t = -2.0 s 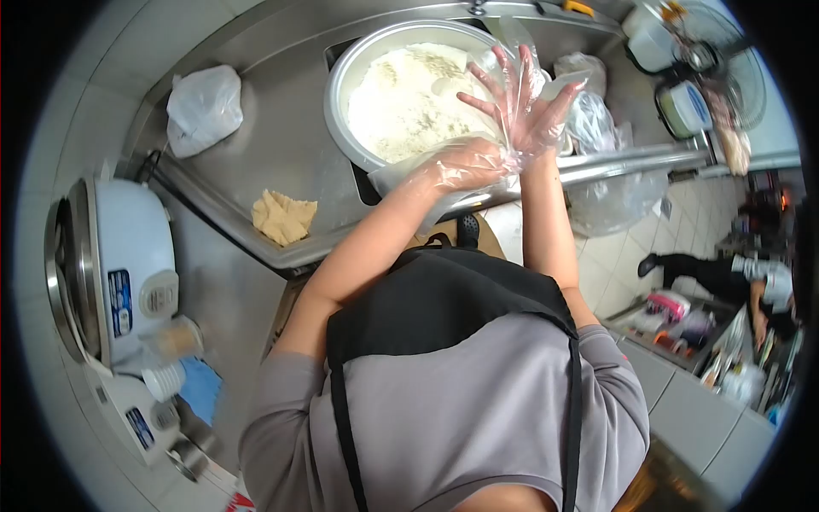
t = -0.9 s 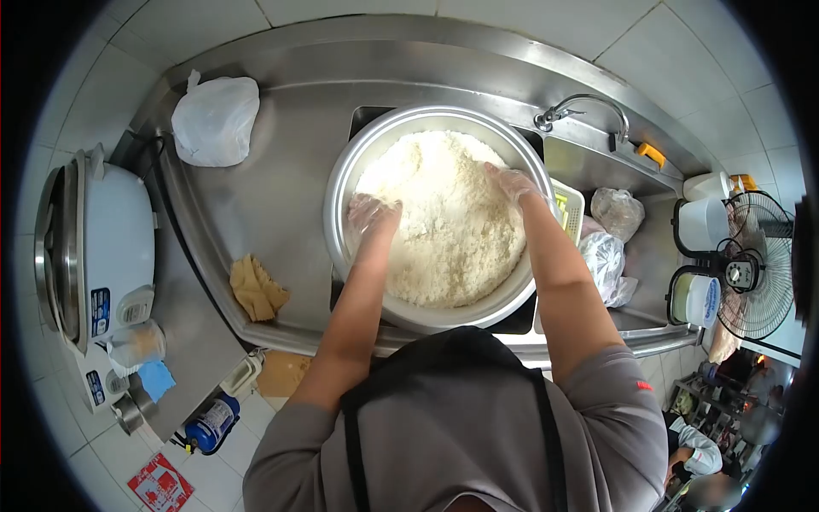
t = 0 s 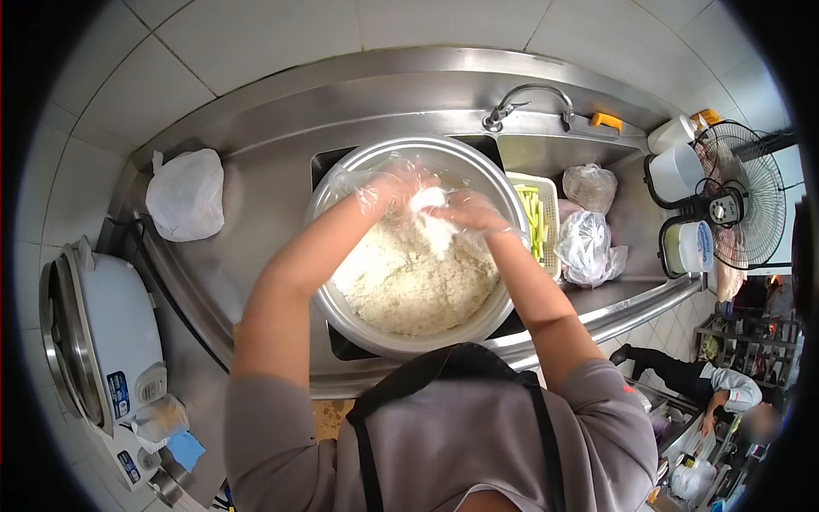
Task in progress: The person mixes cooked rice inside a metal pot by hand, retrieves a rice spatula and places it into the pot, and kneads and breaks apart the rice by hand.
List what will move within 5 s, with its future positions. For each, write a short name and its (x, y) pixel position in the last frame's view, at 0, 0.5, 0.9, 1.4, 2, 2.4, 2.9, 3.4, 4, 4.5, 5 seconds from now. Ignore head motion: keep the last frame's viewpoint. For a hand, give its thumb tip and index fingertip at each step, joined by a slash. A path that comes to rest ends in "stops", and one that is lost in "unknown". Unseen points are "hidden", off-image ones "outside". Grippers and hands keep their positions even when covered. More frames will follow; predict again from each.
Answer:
cooked white rice: (416, 266) (416, 265) (416, 263) (415, 258) (403, 252) (401, 252) (411, 256) (419, 266) (423, 287) (425, 269) (409, 261)
left hand: (394, 227)/(437, 178) (434, 225)/(435, 202) (438, 220)/(434, 209) (420, 271)/(416, 255) (444, 316)/(399, 274) (457, 309)/(407, 277) (454, 290)/(430, 269) (443, 287)/(445, 281) (432, 298)/(398, 251) (340, 263)/(357, 241) (400, 276)/(392, 266)
right hand: (426, 215)/(449, 211) (436, 218)/(441, 202) (438, 230)/(446, 209) (422, 282)/(436, 257) (423, 206)/(427, 180) (418, 211)/(408, 201) (442, 247)/(431, 243) (440, 264)/(447, 233) (464, 263)/(469, 241) (408, 318)/(421, 280) (422, 242)/(431, 228)

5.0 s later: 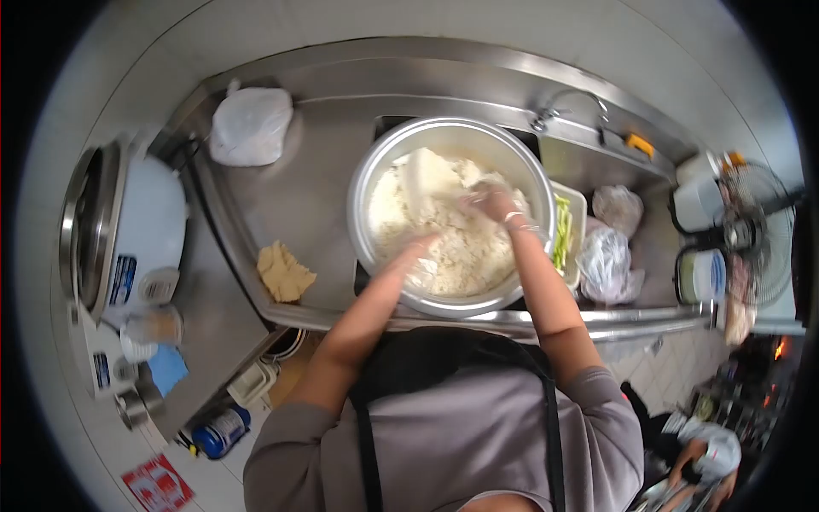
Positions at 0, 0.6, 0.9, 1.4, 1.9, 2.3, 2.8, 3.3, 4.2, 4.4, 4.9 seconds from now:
cooked white rice: (445, 224) (437, 214) (442, 228) (449, 216) (443, 228) (428, 235) stops
left hand: (436, 230)/(429, 225) (452, 215)/(453, 212) (439, 187)/(439, 190) (403, 171)/(426, 168) (434, 210)/(393, 163) (481, 296)/(471, 290) (283, 422)/(301, 413) (246, 506)/(245, 496) (208, 502)/(207, 497) (164, 453)/(161, 453) (155, 405)/(155, 406)
right hand: (463, 201)/(472, 195) (444, 233)/(437, 213) (449, 216)/(456, 189) (445, 229)/(444, 242) (439, 263)/(458, 202) (453, 204)/(471, 174) (321, 266)/(315, 256) (148, 449)/(153, 447) (117, 410)/(116, 408) (110, 422)/(110, 420) (110, 423)/(110, 421)

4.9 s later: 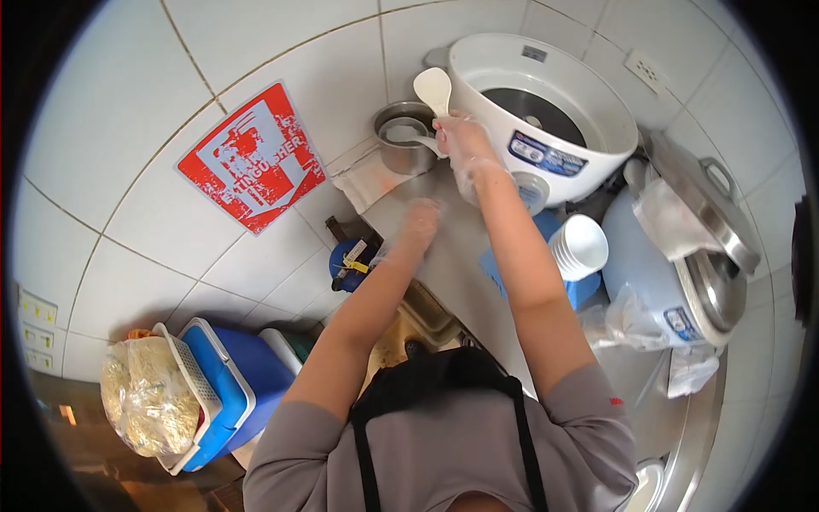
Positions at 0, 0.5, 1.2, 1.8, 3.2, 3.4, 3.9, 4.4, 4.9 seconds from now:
white plastic rice spatula: (436, 100) (638, 405) outside hidden hidden hidden hidden hidden (643, 506)
cooked white rice: outside outside outside (591, 494) (594, 501) (597, 499) (602, 503) (590, 497) (604, 508)
left hand: (439, 213)/(432, 208) (409, 247)/(415, 240) (629, 510)/(642, 504) (624, 496)/(631, 487) (624, 495)/(631, 488) (623, 494)/(631, 487) (626, 499)/(635, 487) stops
right hand: (439, 123)/(438, 120) (623, 438)/(623, 418) outside (617, 511)/(617, 509) (623, 497)/(622, 497) (613, 498)/(611, 499) (636, 509)/(636, 509) (610, 502)/(609, 500) outside

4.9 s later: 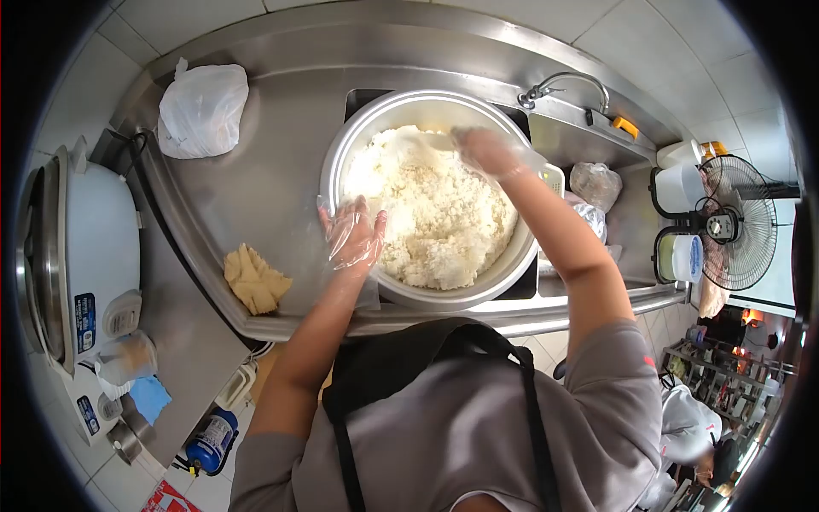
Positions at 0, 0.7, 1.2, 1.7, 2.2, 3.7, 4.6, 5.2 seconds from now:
white plastic rice spatula: (440, 142) hidden hidden hidden hidden hidden (481, 184) (488, 189)
left hand: (382, 215)/(360, 199) (384, 214)/(357, 195) (385, 217)/(359, 196) (387, 214)/(358, 191) (390, 221)/(369, 200) (392, 222)/(364, 194) (418, 251)/(384, 193) (413, 203)/(362, 183)
right hand: (459, 147)/(461, 147) (418, 205)/(416, 201) (491, 200)/(482, 201) (433, 197)/(431, 194) (510, 217)/(509, 218) (463, 184)/(463, 180) (501, 217)/(502, 207) (436, 143)/(443, 134)

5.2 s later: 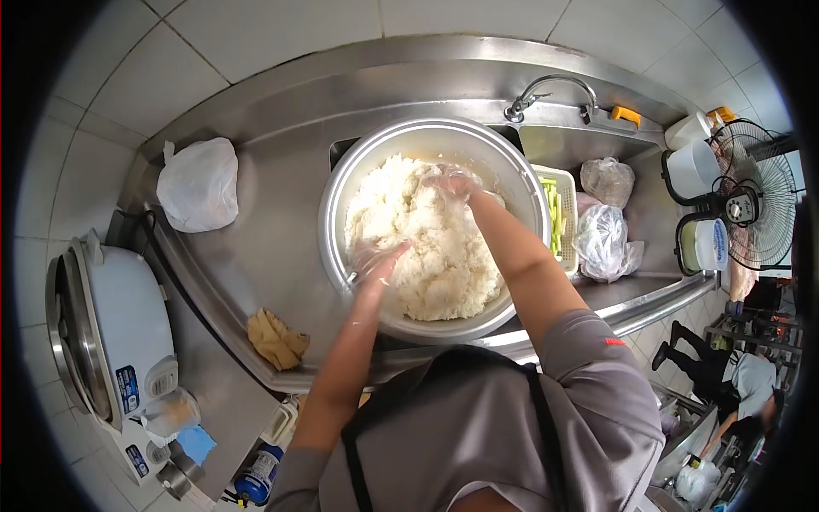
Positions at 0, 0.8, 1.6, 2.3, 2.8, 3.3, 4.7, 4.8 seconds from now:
cooked white rice: (424, 239) (425, 241) (432, 252) (431, 247) (442, 260) (429, 250) (424, 261) (425, 261)
left hand: (410, 250)/(360, 236) (462, 237)/(457, 220) (446, 240)/(446, 227) (427, 289)/(423, 239) (445, 239)/(435, 221) (402, 221)/(368, 209) (446, 235)/(439, 220) (446, 233)/(439, 218)
right hand: (425, 183)/(433, 168) (443, 277)/(451, 245) (444, 247)/(448, 238) (425, 291)/(423, 238) (451, 237)/(462, 205) (448, 222)/(466, 193) (446, 249)/(447, 217) (447, 247)/(456, 215)

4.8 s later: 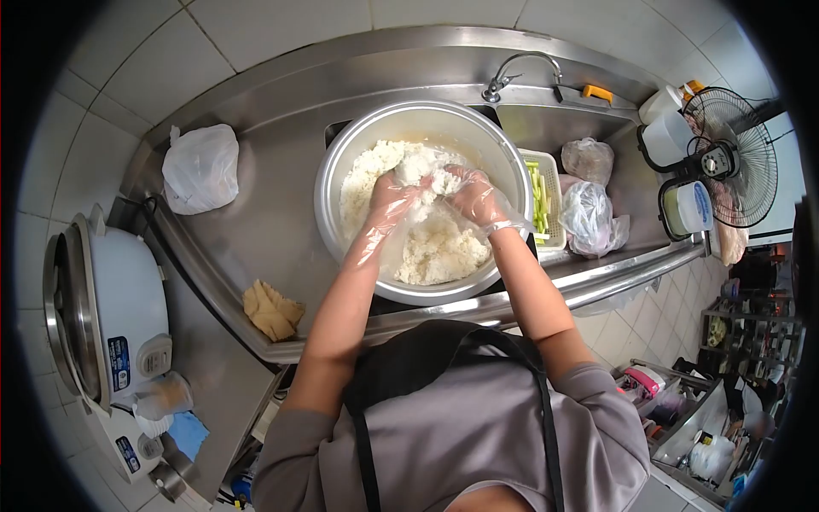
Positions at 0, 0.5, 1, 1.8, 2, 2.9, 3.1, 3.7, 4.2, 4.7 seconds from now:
cooked white rice: (415, 211) (415, 206) (419, 201) (432, 216) (438, 208) (460, 217) (459, 217) (443, 218) (433, 201) (433, 201)
left hand: (432, 180)/(425, 170) (414, 210)/(388, 193) (402, 198)/(395, 196) (414, 162)/(397, 167) (420, 195)/(390, 165) (444, 220)/(430, 170) (436, 202)/(437, 180) (434, 203)/(395, 178) (356, 160)/(374, 145) (455, 219)/(449, 216)
right hand: (434, 198)/(441, 172) (434, 216)/(448, 181) (398, 236)/(398, 208) (429, 227)/(439, 158) (440, 264)/(423, 230) (419, 174)/(410, 184) (419, 186)/(423, 177) (430, 195)/(447, 171) (370, 243)/(372, 255) (454, 147)/(439, 140)

